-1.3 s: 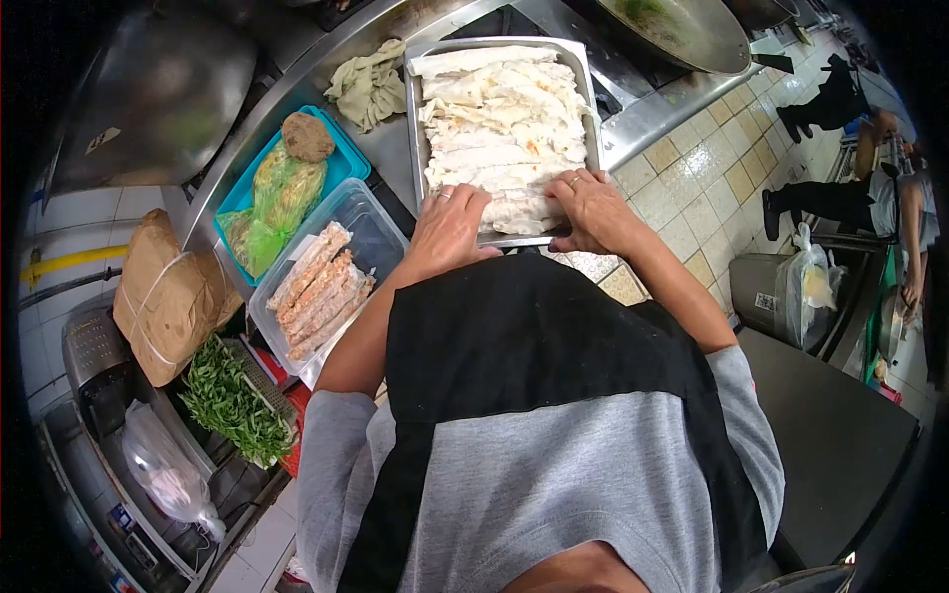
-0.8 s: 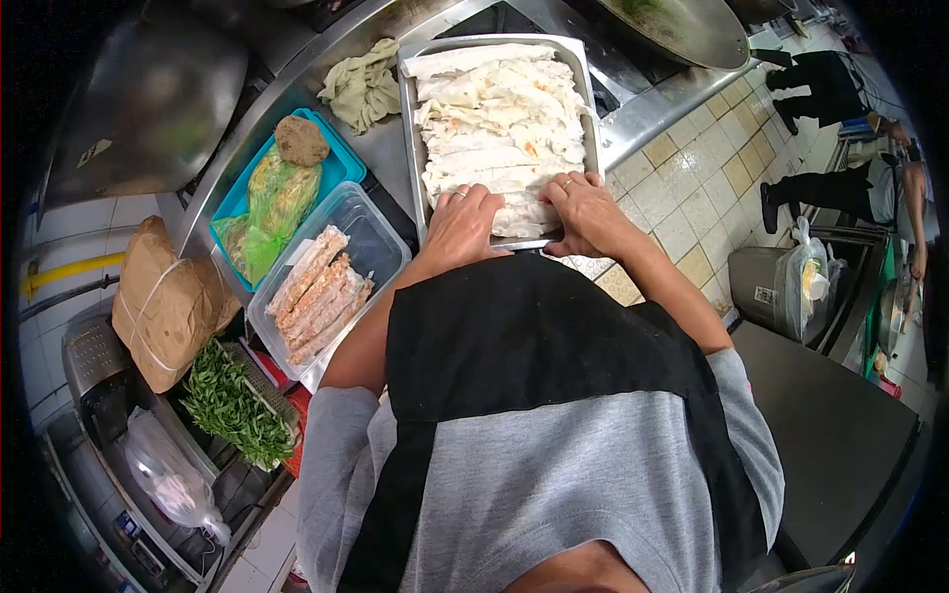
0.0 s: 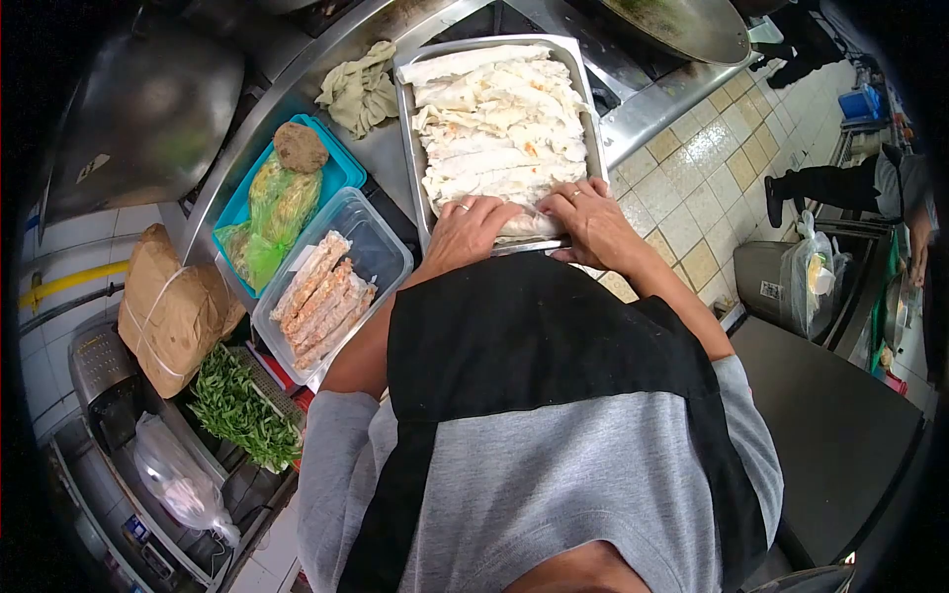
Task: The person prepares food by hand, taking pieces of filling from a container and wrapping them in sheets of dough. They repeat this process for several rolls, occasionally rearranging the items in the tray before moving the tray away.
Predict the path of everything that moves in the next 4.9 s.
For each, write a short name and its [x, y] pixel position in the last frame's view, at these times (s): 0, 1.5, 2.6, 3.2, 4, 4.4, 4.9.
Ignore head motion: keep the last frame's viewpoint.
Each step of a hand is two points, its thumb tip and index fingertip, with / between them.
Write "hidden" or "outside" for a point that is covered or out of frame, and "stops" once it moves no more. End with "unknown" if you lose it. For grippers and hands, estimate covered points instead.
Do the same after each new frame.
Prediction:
orange-pink filled roll: [523, 224] [510, 171] [517, 178] [490, 186] [474, 188] [475, 183] [508, 170]
torn white wrapper piece: hidden hidden [510, 155] [482, 170] [472, 167] [470, 152] [585, 58]
left hand: [513, 248]/[512, 209] [437, 161]/[436, 147] [490, 145]/[486, 143] [474, 176]/[470, 160] [452, 166]/[451, 160] [449, 160]/[452, 146] [482, 191]/[480, 173]
right hand: [558, 252]/[546, 207] [585, 134]/[589, 128] [539, 140]/[537, 143] [496, 181]/[492, 164] [476, 177]/[475, 163] [477, 164]/[473, 160] [578, 60]/[564, 68]

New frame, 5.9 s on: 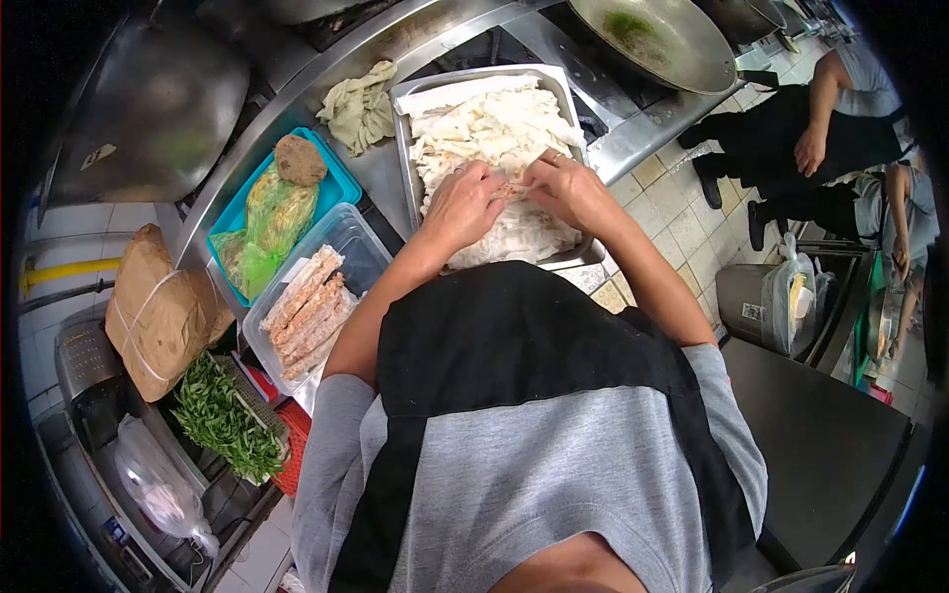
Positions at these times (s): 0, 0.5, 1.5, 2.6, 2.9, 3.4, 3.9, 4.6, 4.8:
orange-pink filled roll: [515, 191] [523, 190] [527, 194] [525, 194] [524, 195] [537, 194] [524, 198] stops
left hand: [503, 204]/[503, 184] [517, 203]/[523, 174] [543, 190]/[542, 179] [515, 210]/[516, 185] [521, 212]/[521, 186] [534, 195]/[530, 190] [515, 182]/[510, 178] [518, 203]/[514, 197] [515, 204]/[512, 200]
right hand: [535, 196]/[534, 181] [582, 171]/[582, 163] [554, 190]/[552, 183] [627, 110]/[625, 110] [568, 175]/[559, 162] [557, 187]/[558, 180] [567, 166]/[566, 161] [547, 197]/[548, 188] [554, 172]/[552, 166]

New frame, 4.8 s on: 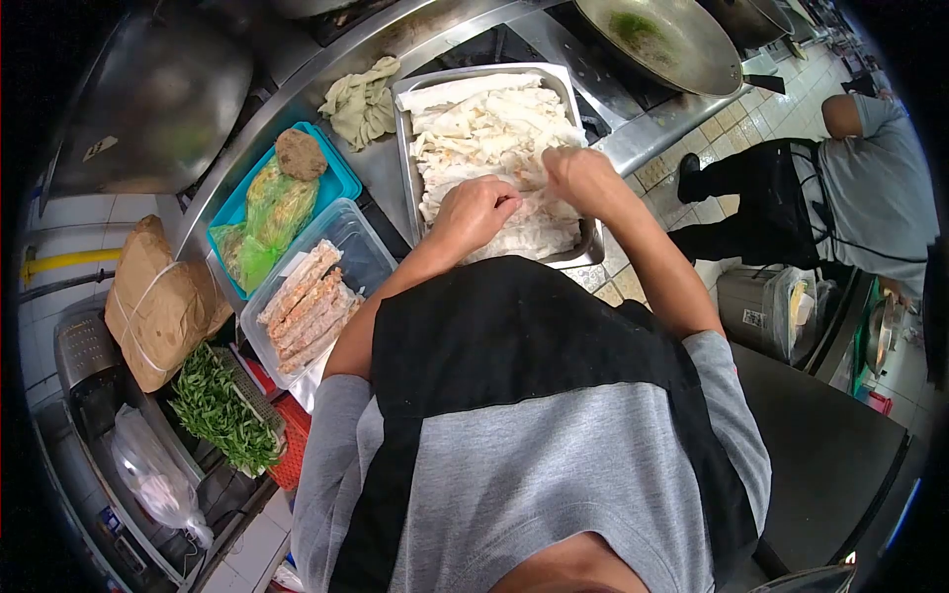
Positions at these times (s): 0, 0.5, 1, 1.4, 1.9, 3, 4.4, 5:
orange-pink filled roll: [525, 199] [522, 197] [510, 193] [507, 196] [503, 198] [497, 198] [487, 191] [487, 188]
left hand: [514, 203]/[512, 199] [511, 210]/[505, 198] [472, 197]/[474, 173] [466, 215]/[468, 188] [469, 208]/[472, 192] [470, 199]/[469, 189] [461, 199]/[459, 186] [468, 202]/[466, 194]
right hand: [554, 171]/[553, 165] [575, 194]/[569, 174] [574, 183]/[573, 175] [593, 147]/[594, 144] [555, 192]/[551, 178] [532, 194]/[533, 184] [517, 188]/[518, 177] [511, 195]/[515, 188]

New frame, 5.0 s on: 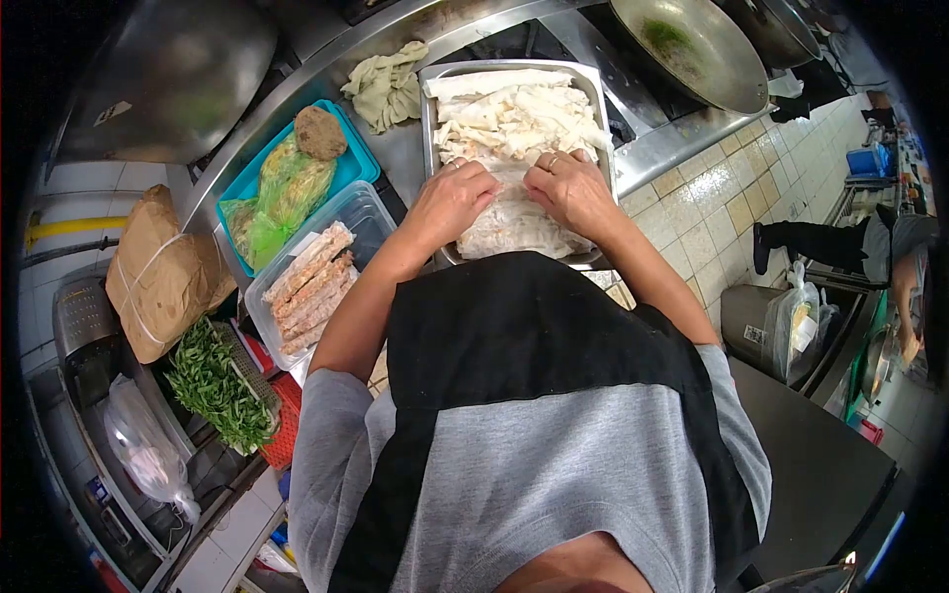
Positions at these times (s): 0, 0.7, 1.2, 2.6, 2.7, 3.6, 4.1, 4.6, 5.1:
orange-pink filled roll: [512, 184] [545, 179] [539, 179] [318, 274] [300, 268] stops
bunch of white wrapper scraps: [517, 120] [517, 120] [517, 120] [517, 120] [517, 120] [517, 120] [518, 120] [518, 144] [521, 203]
left hand: [490, 196]/[489, 188] [527, 191]/[532, 178] [515, 187]/[517, 176] [307, 300]/[299, 281] [287, 301]/[275, 282] [462, 229]/[466, 216] [509, 139]/[498, 92] [510, 158]/[504, 115] [509, 224]/[511, 182]
right hand: [535, 193]/[539, 186] [578, 181]/[578, 172] [572, 192]/[573, 182] [352, 256]/[337, 243] [330, 258]/[312, 243] [528, 252]/[520, 236] [537, 133]/[539, 94] [553, 175]/[547, 137] [551, 219]/[542, 185]

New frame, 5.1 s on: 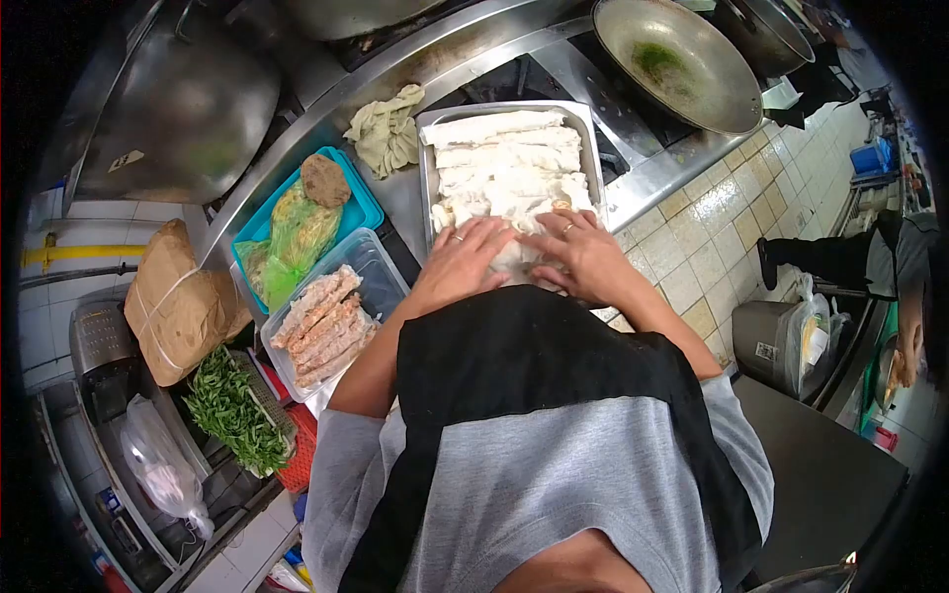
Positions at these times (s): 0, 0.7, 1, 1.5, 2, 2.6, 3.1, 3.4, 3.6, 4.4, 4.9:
white wrapped roll: [492, 125] [492, 125] [492, 125] [492, 125] [492, 125] [492, 125] hidden hidden hidden [499, 125] [509, 223]
bunch of white wrapper scraps: [515, 246] [518, 257] [524, 270] [516, 262] [593, 247] [811, 344] [840, 349] hidden hidden hidden hidden
left hand: [503, 268]/[503, 227] [521, 275]/[508, 221] [519, 255]/[521, 220] [497, 288]/[507, 245] [586, 260]/[599, 212] [595, 250]/[594, 223] [607, 257]/[589, 218] [580, 246]/[567, 214] [603, 230]/[594, 196] [455, 150]/[458, 131] [459, 238]/[462, 219]
right hand: [542, 262]/[532, 230] [546, 262]/[548, 241] [545, 261]/[565, 238] [521, 281]/[535, 239] [602, 233]/[581, 209] [821, 357]/[817, 334] [837, 357]/[835, 348] [770, 297]/[760, 288] [757, 266]/[746, 258] [550, 156]/[545, 128] [563, 215]/[559, 202]

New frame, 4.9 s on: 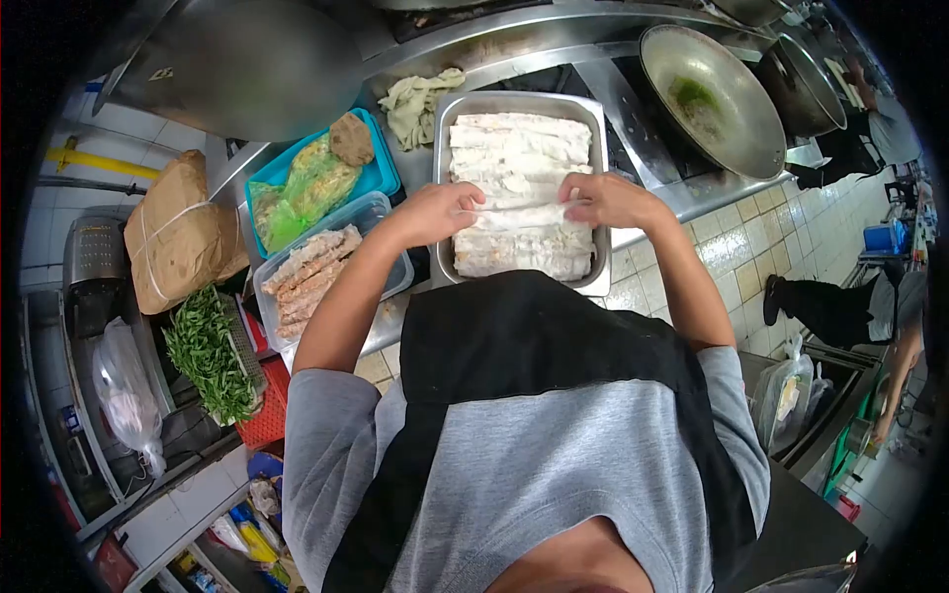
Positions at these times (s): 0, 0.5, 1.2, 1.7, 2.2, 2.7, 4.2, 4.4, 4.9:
white wrapped roll: [519, 216] [526, 215] [528, 203] [527, 209] [514, 215] [515, 186] [512, 226] [519, 224] [537, 228]
left hand: [469, 218]/[476, 202] [497, 202]/[496, 198] [503, 201]/[510, 191] [513, 207]/[516, 199] [504, 183]/[505, 179] [516, 217]/[507, 183] [498, 231]/[509, 208] [497, 229]/[508, 208] [522, 231]/[530, 216]
right hand: [573, 216]/[572, 203] [563, 221]/[562, 211] [553, 216]/[553, 204] [547, 193]/[552, 190] [533, 213]/[537, 207] [526, 211]/[516, 195] [536, 231]/[530, 224] [549, 233]/[551, 225] [555, 226]/[557, 214]

